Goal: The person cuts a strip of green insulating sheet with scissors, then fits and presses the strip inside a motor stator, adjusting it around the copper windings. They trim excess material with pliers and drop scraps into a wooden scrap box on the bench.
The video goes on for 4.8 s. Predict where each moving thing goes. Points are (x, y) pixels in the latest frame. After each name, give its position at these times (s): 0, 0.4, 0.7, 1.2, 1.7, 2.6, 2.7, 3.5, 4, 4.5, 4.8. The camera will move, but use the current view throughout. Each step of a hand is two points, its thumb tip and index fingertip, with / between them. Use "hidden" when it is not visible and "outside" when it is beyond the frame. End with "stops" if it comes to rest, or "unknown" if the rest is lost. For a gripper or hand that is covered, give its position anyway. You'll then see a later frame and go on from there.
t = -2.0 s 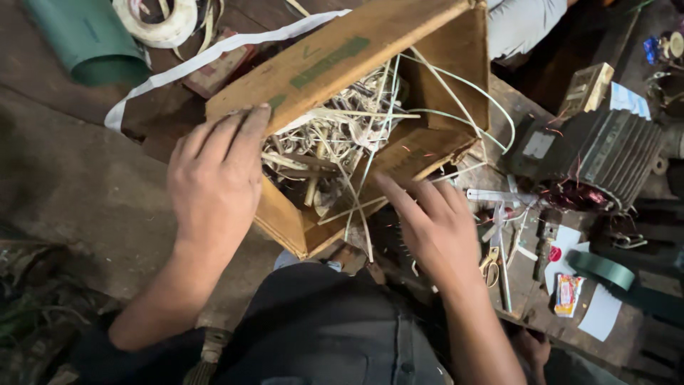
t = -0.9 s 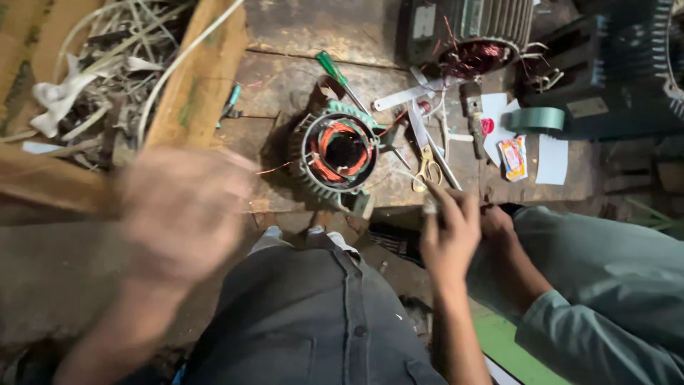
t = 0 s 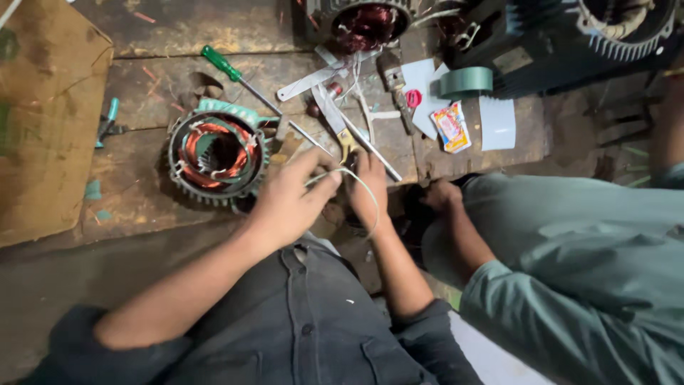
gold-handled scissors: (342, 134) (351, 182) (372, 174) (380, 154) (379, 152) (383, 121) stops
long pale green sleeve tube: (369, 192) (427, 120) (388, 49) (388, 16) (378, 49) (399, 49) stops
short pale green sleeve piece: hidden hidden hidden hidden hidden hidden hidden (388, 150) (367, 148) (356, 173) (360, 149)
left hand: (330, 178)/(326, 173) (375, 83)/(370, 83) (381, 116)/(373, 111) (384, 111)/(377, 104) (379, 120)/(373, 107) (251, 150)/(254, 125) (242, 146)/(247, 124) (298, 167)/(316, 144) (301, 172)/(314, 150) (306, 170)/(316, 151) (284, 166)/(292, 139)
right hand: (346, 164)/(358, 145) (348, 179)/(343, 178) (364, 205)/(363, 208) (384, 195)/(377, 196) (382, 182)/(383, 189) (302, 159)/(282, 140) (280, 159)/(259, 142) (368, 152)/(370, 141) (350, 152)/(359, 141) (339, 165)/(343, 155) (343, 155)/(347, 144)

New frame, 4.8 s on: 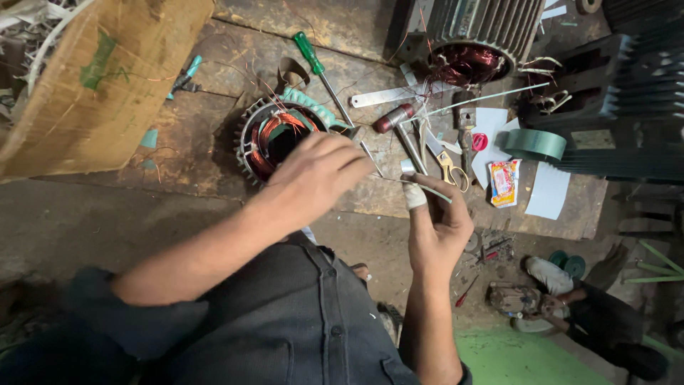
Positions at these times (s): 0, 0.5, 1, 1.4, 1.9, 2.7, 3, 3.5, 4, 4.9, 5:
cardboard scrap box: (94, 83) (94, 83) (94, 83) outside outside outside outside (8, 55) (26, 59) (3, 30) outside
short pale green sleeve piece: (430, 189) (369, 163) hidden hidden hidden hidden hidden hidden hidden hidden hidden
left hand: (351, 184)/(372, 163) (336, 171)/(354, 152) (319, 163)/(336, 131) outside outside outside outside outside outside outside outside
right hand: (410, 190)/(417, 180) (362, 174)/(371, 159) (422, 198)/(418, 187) (451, 169)/(445, 160) (239, 171)/(204, 151) (84, 159)/(15, 113) (58, 38)/outside (66, 72)/(26, 12) (54, 6)/outside outside outside

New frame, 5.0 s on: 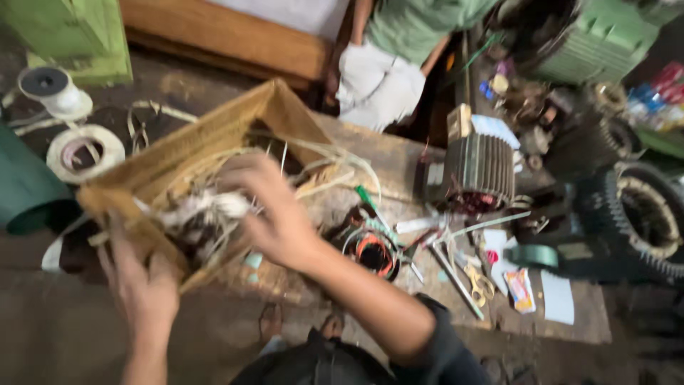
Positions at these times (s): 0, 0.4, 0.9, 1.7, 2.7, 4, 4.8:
cardboard scrap box: (208, 187) (236, 212) stops
gold-handled scissors: (473, 276) (473, 276) (473, 276) (473, 276) (482, 307) hidden (476, 309)
thin beige sleeve piece: hidden (386, 291) (370, 330) hidden (471, 278) (469, 302) (458, 296)
left hand: (161, 254)/(114, 218) (317, 299)/(309, 285) (372, 342)/(372, 336) (373, 333)/(384, 315) (477, 281)/(470, 273) (362, 277)/(370, 273) (400, 315)/(416, 303)
right hand: (246, 212)/(234, 188) (400, 266)/(397, 252) (389, 333)/(381, 326) (392, 330)/(394, 317) (480, 339)/(473, 338) (465, 313)/(455, 308) (440, 304)/(444, 293)

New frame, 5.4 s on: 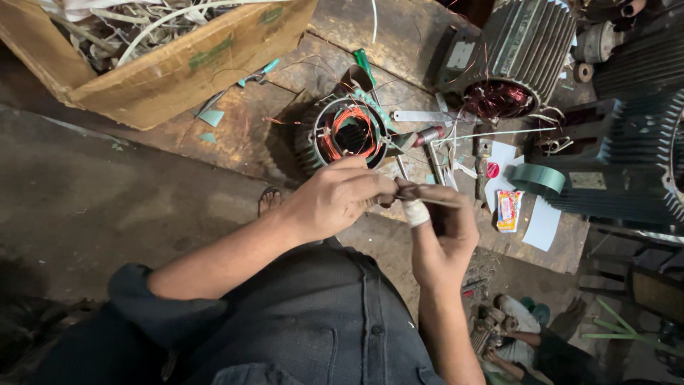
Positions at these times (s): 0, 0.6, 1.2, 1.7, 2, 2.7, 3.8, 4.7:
gold-handled scissors: (449, 173) (449, 173) (449, 173) (449, 173) (466, 207) hidden (484, 232) (502, 242)
thin beige sleeve piece: (433, 199) (380, 167) hidden hidden hidden hidden hidden hidden
white cloth tape strip: (112, 4) (112, 4) (112, 4) (112, 4) (112, 4) (112, 4) outside (259, 24)
left hand: (371, 196)/(391, 188) (344, 168)/(364, 149) (331, 193)/(345, 184) (256, 168)/(271, 152) (194, 124)/(198, 107) (173, 104)/(152, 78) outside (663, 129)/(665, 113)
right hand: (412, 204)/(419, 194) (370, 176)/(376, 169) (378, 228)/(357, 209) (428, 228)/(433, 201) (459, 239)/(465, 219) (462, 219)/(475, 218) (451, 264)/(452, 257) (470, 273)/(455, 268)

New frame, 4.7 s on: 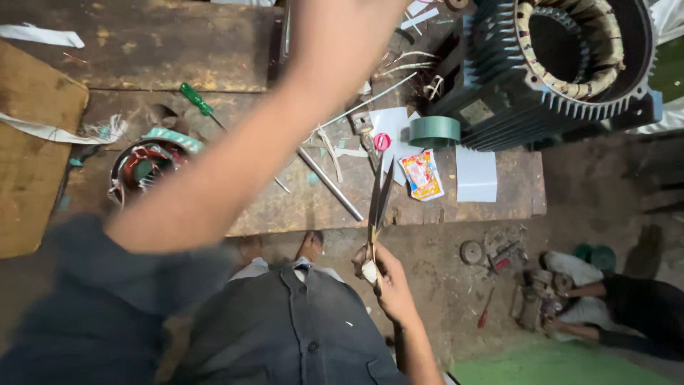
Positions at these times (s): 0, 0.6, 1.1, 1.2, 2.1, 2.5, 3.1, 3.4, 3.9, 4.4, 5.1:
cardboard scrap box: (37, 144) (37, 144) (37, 144) (37, 144) (37, 144) (37, 144) (37, 144) (37, 144) (37, 144) (37, 144) outside
gold-handled scissors: (375, 219) (347, 191) (339, 172) (354, 184) stops
short tan sleeve piece: hidden hidden (297, 211) (296, 222) (171, 204) (166, 209) (151, 227) (126, 213) (136, 207) hidden hidden
left hand: (401, 34)/(394, 14) (319, 151)/(319, 145) (299, 219)/(302, 216) (293, 229)/(295, 224) (156, 224)/(149, 213) (151, 228)/(146, 216) (109, 235)/(99, 219) (127, 219)/(126, 199) (130, 210)/(129, 198) (113, 209)/(99, 194) outside
right hand: (361, 265)/(357, 262) (350, 229)/(350, 235) (351, 205)/(341, 189) (319, 225)/(309, 216) (187, 204)/(185, 185) (184, 211)/(184, 192) (164, 234)/(164, 218) (158, 227)/(141, 207) (239, 224)/(240, 209) (294, 236)/(299, 227) (211, 2)/outside

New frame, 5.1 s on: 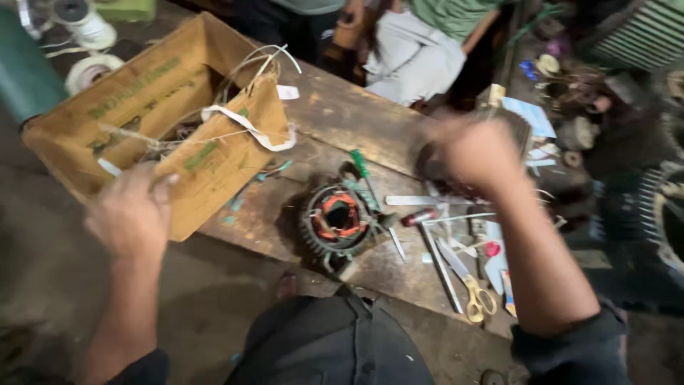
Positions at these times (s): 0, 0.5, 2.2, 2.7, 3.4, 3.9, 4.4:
cardboard scrap box: (160, 123) outside (70, 136) (88, 135) (96, 163) stops
flat steel blade: hidden hidden hidden hidden (371, 246) (368, 279) (305, 266)
left hand: (169, 181)/(150, 172) outside (216, 44)/(185, 32) (248, 76)/(232, 61) (344, 256)/(353, 255) (312, 258)/(314, 255) (269, 275)/(278, 274)
right hand: (456, 131)/(456, 129) (457, 134)/(456, 140) (441, 316)/(445, 302) (436, 347)/(441, 340) (419, 298)/(396, 276) (384, 306)/(383, 296) (324, 291)/(316, 268)

